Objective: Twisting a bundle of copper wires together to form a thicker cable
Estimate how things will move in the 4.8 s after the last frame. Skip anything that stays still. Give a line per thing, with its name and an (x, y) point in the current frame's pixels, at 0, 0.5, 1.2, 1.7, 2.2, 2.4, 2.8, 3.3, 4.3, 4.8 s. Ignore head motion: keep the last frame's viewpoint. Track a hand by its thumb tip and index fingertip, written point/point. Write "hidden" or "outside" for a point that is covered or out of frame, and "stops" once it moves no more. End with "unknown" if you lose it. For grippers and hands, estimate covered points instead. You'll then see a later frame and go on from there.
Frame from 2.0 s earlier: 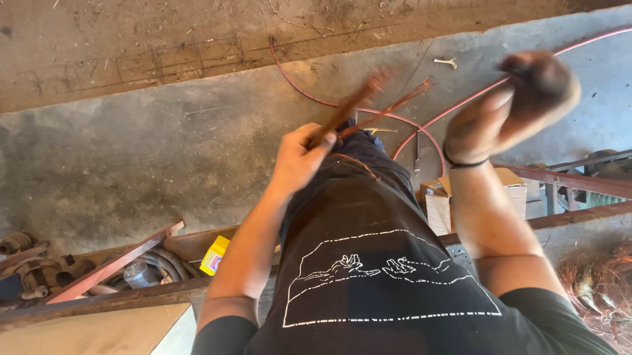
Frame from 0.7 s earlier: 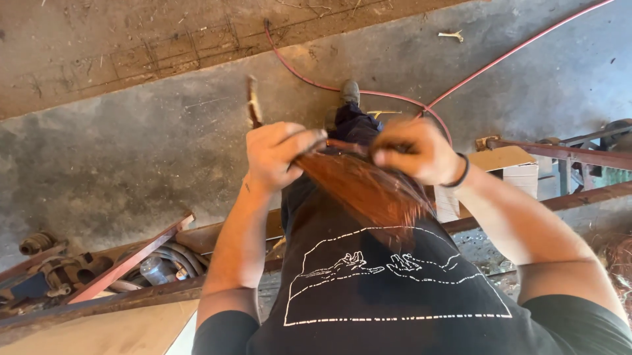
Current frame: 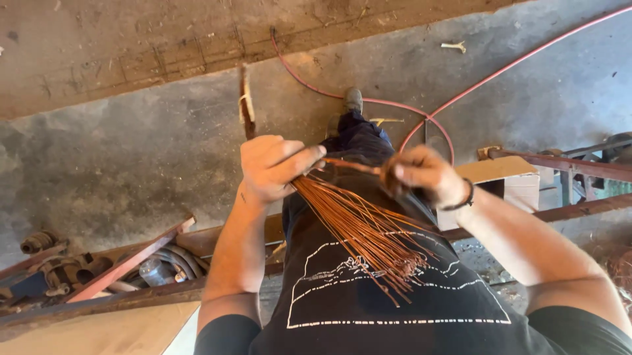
bundle of copper wires: (300, 181) (277, 179) (262, 150) (251, 93) (333, 129) (314, 146) (320, 149) (315, 149) (309, 145) (307, 148)
left hand: (319, 165)/(324, 153) (303, 162)/(302, 152) (268, 144)/(262, 124) (271, 87)/(278, 94) (349, 135)/(351, 119) (331, 142)/(346, 138) (338, 147)/(349, 139) (332, 142)/(339, 126) (324, 136)/(329, 127) (323, 138)/(328, 130)
right hand: (393, 170)/(390, 190) (390, 174)/(384, 167) (384, 161)/(390, 196) (378, 135)/(372, 131) (352, 125)/(359, 117) (349, 132)/(354, 128) (350, 125)/(351, 111) (352, 115)/(352, 109) (353, 104)/(352, 97) (356, 99)/(354, 88)

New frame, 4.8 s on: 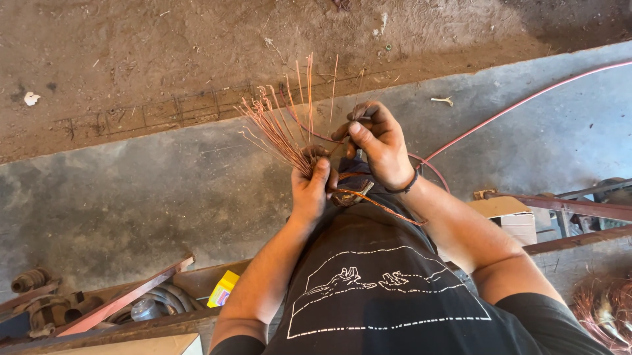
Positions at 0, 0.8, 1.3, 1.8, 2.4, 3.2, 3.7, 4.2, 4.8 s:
bundle of copper wires: (312, 168) (314, 168) (318, 171) (322, 171) (323, 171) (323, 171) (318, 172) (304, 167) (327, 164)
left hand: (326, 160)/(330, 154) (327, 162)/(332, 157) (335, 166)/(341, 164) (339, 164)/(347, 164) (340, 166)/(348, 164) (340, 166)/(343, 172) (332, 162)/(342, 163) (322, 155)/(327, 157) (320, 170)/(336, 151)
right hand: (353, 126)/(352, 118) (355, 129)/(348, 110) (352, 125)/(349, 145) (336, 138)/(339, 116) (333, 136)/(334, 127) (338, 139)/(341, 133) (371, 148)/(372, 144) (373, 165)/(370, 158) (368, 154)/(364, 151)

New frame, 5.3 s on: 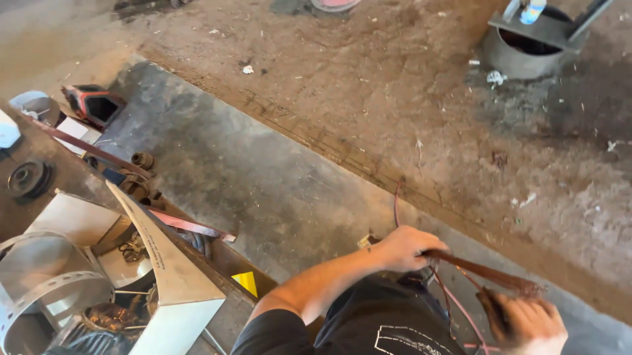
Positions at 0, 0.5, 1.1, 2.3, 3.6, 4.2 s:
bundle of copper wires: (434, 255) (430, 251) (427, 249) (425, 251) (478, 231) (478, 212)
left hand: (433, 259)/(447, 254) (434, 256)/(445, 254) (435, 257)/(439, 251) (438, 254)/(436, 254) (477, 244)/(489, 234) (479, 210)/(487, 212)
right hand: (483, 288)/(492, 298) (474, 298)/(478, 301) (494, 313)/(502, 308) (494, 323)/(497, 321) (488, 232)/(494, 231) (511, 221)/(515, 231)

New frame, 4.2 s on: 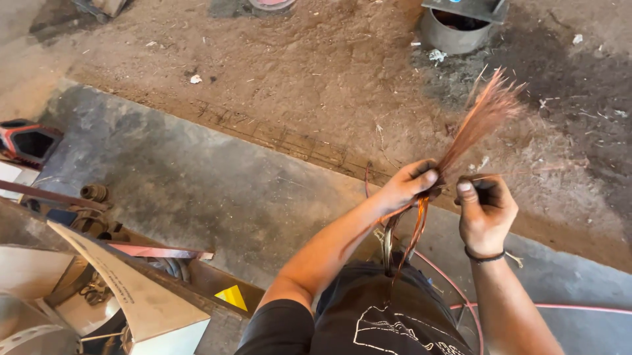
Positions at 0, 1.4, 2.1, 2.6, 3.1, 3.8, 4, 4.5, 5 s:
bundle of copper wires: (434, 179) (425, 220) (429, 225) (426, 227) (419, 224) (412, 218) stops
left hand: (434, 178)/(443, 178) (421, 227)/(422, 227) (426, 231)/(424, 228) (430, 240)/(422, 226) (422, 234)/(420, 230) (418, 226)/(418, 222) stops
right hand: (463, 182)/(469, 191) (443, 222)/(442, 222) (450, 228)/(455, 225) (455, 223)/(454, 225) (455, 227)/(453, 227) (464, 217)/(467, 214) (458, 217)/(458, 218) (459, 219)/(464, 202) (452, 224)/(459, 213)

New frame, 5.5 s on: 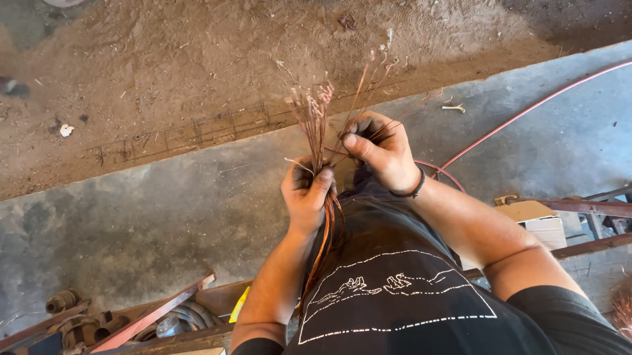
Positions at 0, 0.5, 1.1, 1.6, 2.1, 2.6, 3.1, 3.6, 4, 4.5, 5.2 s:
bundle of copper wires: (319, 170) (322, 171) (326, 171) (321, 170) (322, 169) (327, 168) (324, 165) (322, 152) (341, 164) (326, 165) (320, 177)
left hand: (331, 172)/(327, 167) (332, 172)/(327, 167) (335, 174)/(322, 165) (329, 172)/(322, 167) (331, 173)/(325, 169) (334, 171)/(331, 168) (330, 167)/(325, 163) (330, 151)/(338, 149) (345, 159)/(341, 154) (334, 163)/(331, 157) (333, 169)/(332, 163)
right hand: (346, 140)/(349, 137) (352, 151)/(350, 138) (338, 158)/(339, 156) (340, 149)/(340, 149) (350, 152)/(351, 129) (340, 160)/(343, 148) (365, 143)/(362, 142) (378, 140)/(372, 139) (393, 180)/(385, 191) (394, 192)/(390, 165) (395, 181)/(394, 167)

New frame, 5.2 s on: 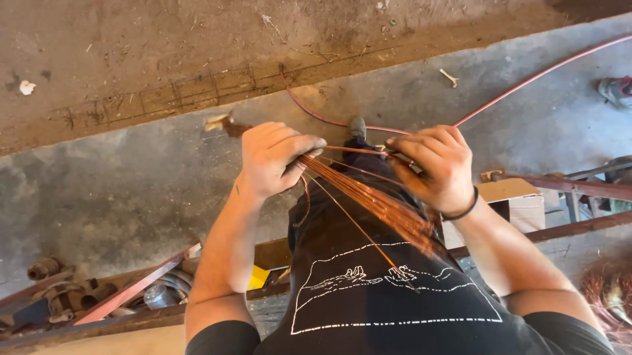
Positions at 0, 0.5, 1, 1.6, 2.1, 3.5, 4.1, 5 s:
bundle of copper wires: (308, 161) (306, 172) (301, 163) (343, 159) (356, 131) (326, 153) (364, 138) (357, 135)
left hand: (322, 153)/(321, 146) (320, 159)/(319, 153) (321, 152)/(320, 146) (332, 147)/(337, 141) (347, 124)/(347, 124) (311, 131)/(313, 147) (385, 147)/(384, 138) (355, 143)/(357, 147)
right hand: (389, 166)/(389, 151) (401, 188)/(393, 170) (415, 193)/(408, 187) (449, 188)/(450, 174) (458, 177)/(444, 187) (384, 179)/(378, 176) (377, 143)/(382, 121) (362, 134)/(369, 132)

